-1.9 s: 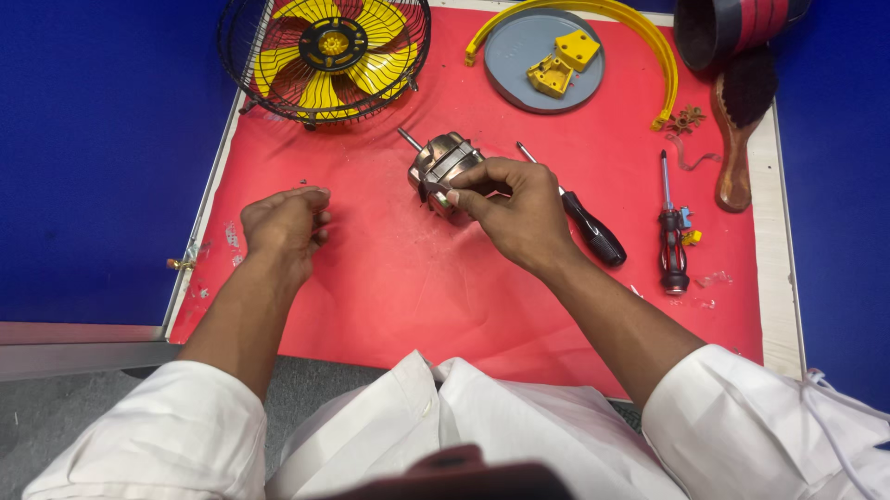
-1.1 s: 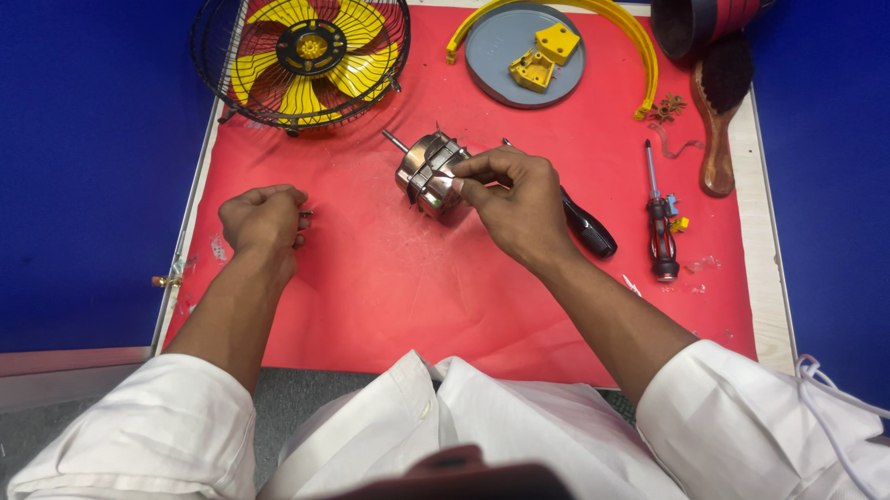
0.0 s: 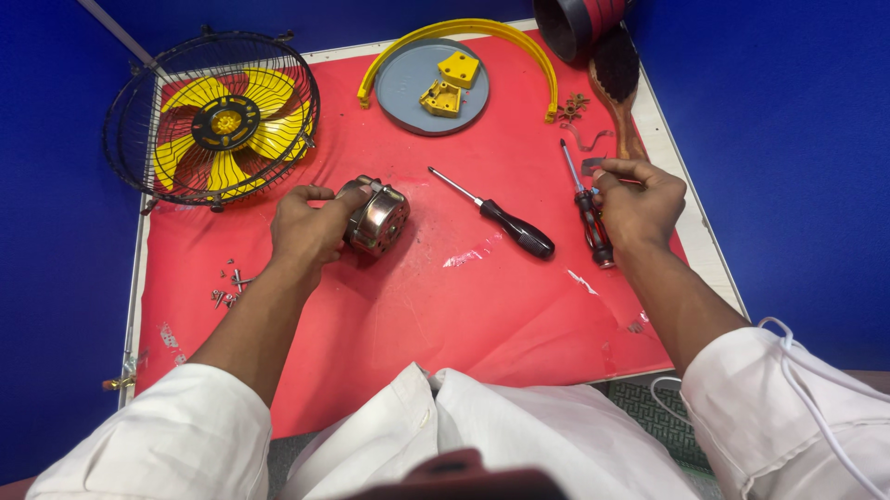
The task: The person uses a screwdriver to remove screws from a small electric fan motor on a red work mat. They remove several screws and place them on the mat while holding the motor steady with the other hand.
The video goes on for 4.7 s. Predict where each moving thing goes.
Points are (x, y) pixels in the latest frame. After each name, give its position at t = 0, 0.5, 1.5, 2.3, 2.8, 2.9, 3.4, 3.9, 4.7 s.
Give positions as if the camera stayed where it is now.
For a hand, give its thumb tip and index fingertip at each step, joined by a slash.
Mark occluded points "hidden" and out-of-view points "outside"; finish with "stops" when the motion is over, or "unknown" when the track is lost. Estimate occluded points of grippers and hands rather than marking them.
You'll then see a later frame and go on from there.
metal fan motor: (373, 217) (374, 219) (374, 205) (368, 197) stops
black-handled screwdriver: (492, 211) (492, 211) (482, 223) (507, 216) (483, 216) (478, 221) (461, 235) stops
curved grey metal bracket: (591, 167) (606, 131) stops
left hand: (365, 192)/(329, 196) (367, 191)/(359, 222) (389, 223)/(348, 183) (386, 214)/(341, 168) (399, 207)/(365, 168) stops
right hand: (599, 178)/(602, 169) (588, 195)/(587, 169) (497, 249)/(509, 219) (526, 226)/(520, 230) (502, 230)/(498, 235) (497, 236)/(492, 238) (484, 249)/(476, 253) (476, 252)/(473, 244) (482, 245)/(472, 245)

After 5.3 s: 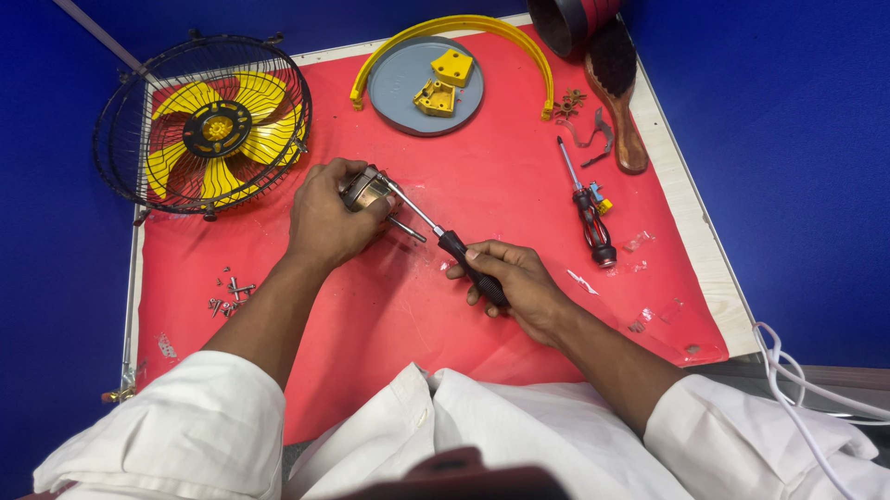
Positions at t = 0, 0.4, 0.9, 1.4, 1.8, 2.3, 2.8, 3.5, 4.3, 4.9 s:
black-handled screwdriver: (448, 240) (453, 230) (455, 236) (464, 220) (459, 223) (461, 209) stops
right hand: (473, 253)/(457, 262) (473, 249)/(465, 245) (468, 258)/(456, 237) (492, 241)/(485, 220) (495, 237)/(492, 236) (505, 213)/(499, 208) (508, 222)/(509, 213) (498, 233)/(499, 205) (512, 218)/(508, 209) (502, 237)/(500, 206)

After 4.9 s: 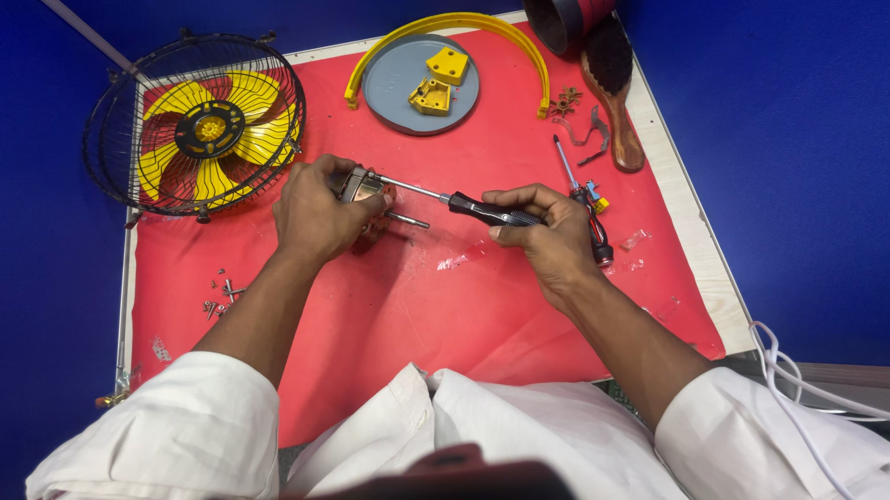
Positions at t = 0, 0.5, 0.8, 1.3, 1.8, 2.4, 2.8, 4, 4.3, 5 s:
right hand: (498, 233)/(496, 202) (500, 235)/(506, 212) (500, 216)/(486, 240) (503, 213)/(485, 231) (507, 210)/(484, 230) (504, 212)/(483, 229) (509, 207)/(495, 207) (503, 213)/(487, 220) (490, 240)/(494, 212) (494, 232)/(494, 210)

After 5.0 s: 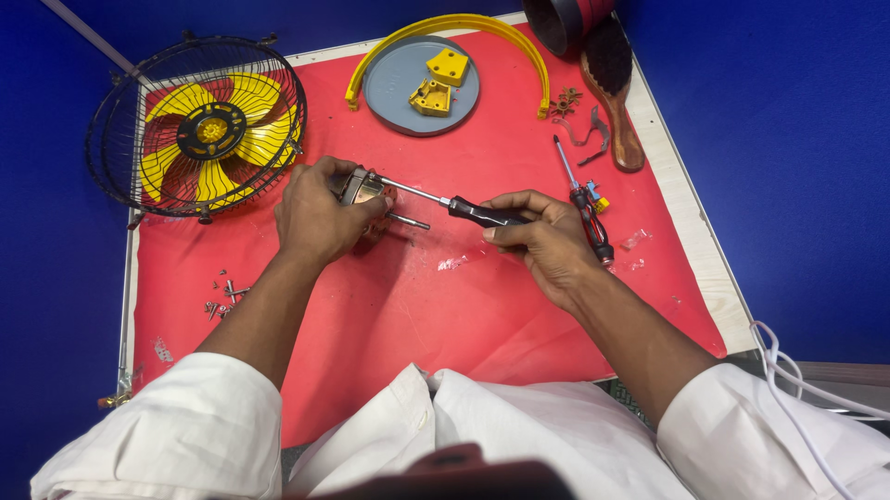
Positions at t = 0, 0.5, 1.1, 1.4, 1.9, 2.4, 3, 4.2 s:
right hand: (494, 232)/(494, 210) (493, 238)/(493, 212) (508, 199)/(490, 220) (494, 235)/(500, 203) (493, 238)/(496, 212) (501, 221)/(505, 205) (500, 215)/(493, 221) (497, 226)/(492, 220)

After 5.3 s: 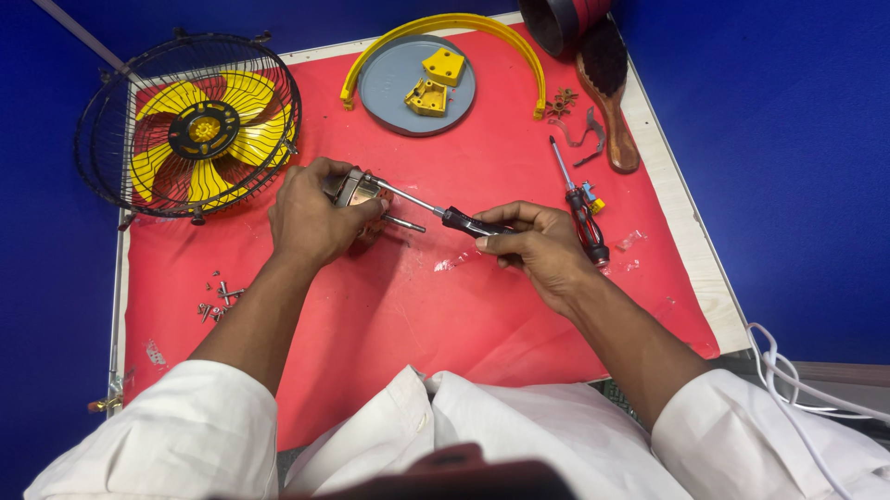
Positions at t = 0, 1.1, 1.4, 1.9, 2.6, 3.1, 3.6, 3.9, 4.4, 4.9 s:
metal fan motor: (357, 203) (357, 203) (355, 210) (358, 213) (362, 210) (388, 228) (381, 234) stops
black-handled screwdriver: (451, 217) (450, 223) (449, 230) (486, 222) (497, 215) stops
long steel screw: (371, 178) (373, 179) (374, 184) hidden hidden hidden (399, 207) (393, 212) (391, 215) (401, 219)
left hand: (383, 209)/(346, 175) (385, 208)/(348, 175) (373, 177)/(348, 179) (370, 185)/(349, 181) (390, 213)/(350, 180) (414, 240)/(378, 198) (389, 220)/(375, 201) (364, 203)/(368, 202) (370, 200)/(367, 199) (368, 194)/(363, 199)
right hand: (483, 242)/(483, 224) (473, 263)/(471, 232) (468, 272)/(467, 236) (499, 255)/(505, 229) (488, 242)/(489, 216) (418, 233)/(417, 217) (406, 218)/(406, 207) (393, 224)/(394, 204) (393, 230)/(399, 219) (419, 226)/(420, 228)

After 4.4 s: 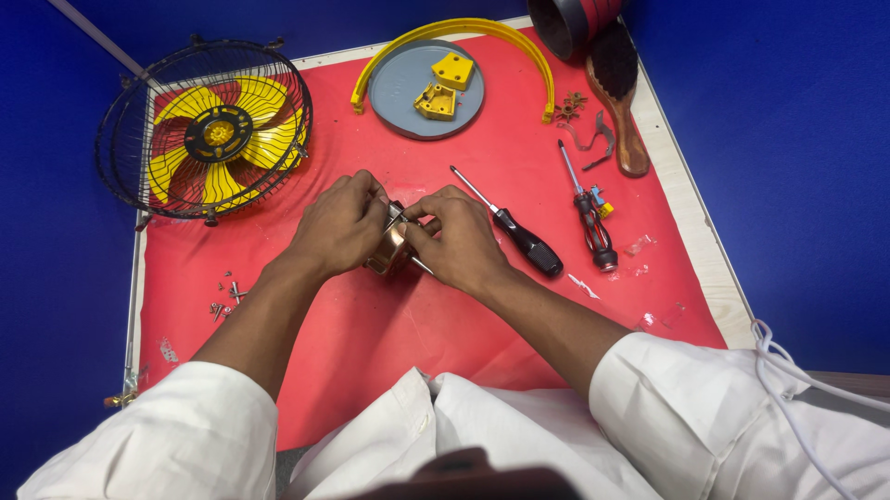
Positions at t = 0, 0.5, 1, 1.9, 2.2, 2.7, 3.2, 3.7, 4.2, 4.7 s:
long steel screw: (400, 215) (410, 219) (415, 214) (413, 209) (413, 207) (383, 199) (313, 234) (245, 290) (236, 304) (244, 296)
left hand: (381, 200)/(377, 199) (379, 194)/(373, 199) (392, 201)/(387, 196) (403, 217)/(405, 209) (399, 217)/(401, 206) (370, 213)/(374, 199) (308, 240)/(308, 233) (248, 297)/(239, 290) (231, 309)/(226, 305) (233, 271)/(224, 265)
right hand: (402, 230)/(408, 219) (428, 226)/(429, 229) (431, 220)/(425, 214) (416, 213)/(422, 205) (419, 213)/(422, 205) (435, 227)/(435, 210) (422, 245)/(448, 177) (414, 259)/(434, 186) (416, 257)/(432, 199) (472, 260)/(469, 220)

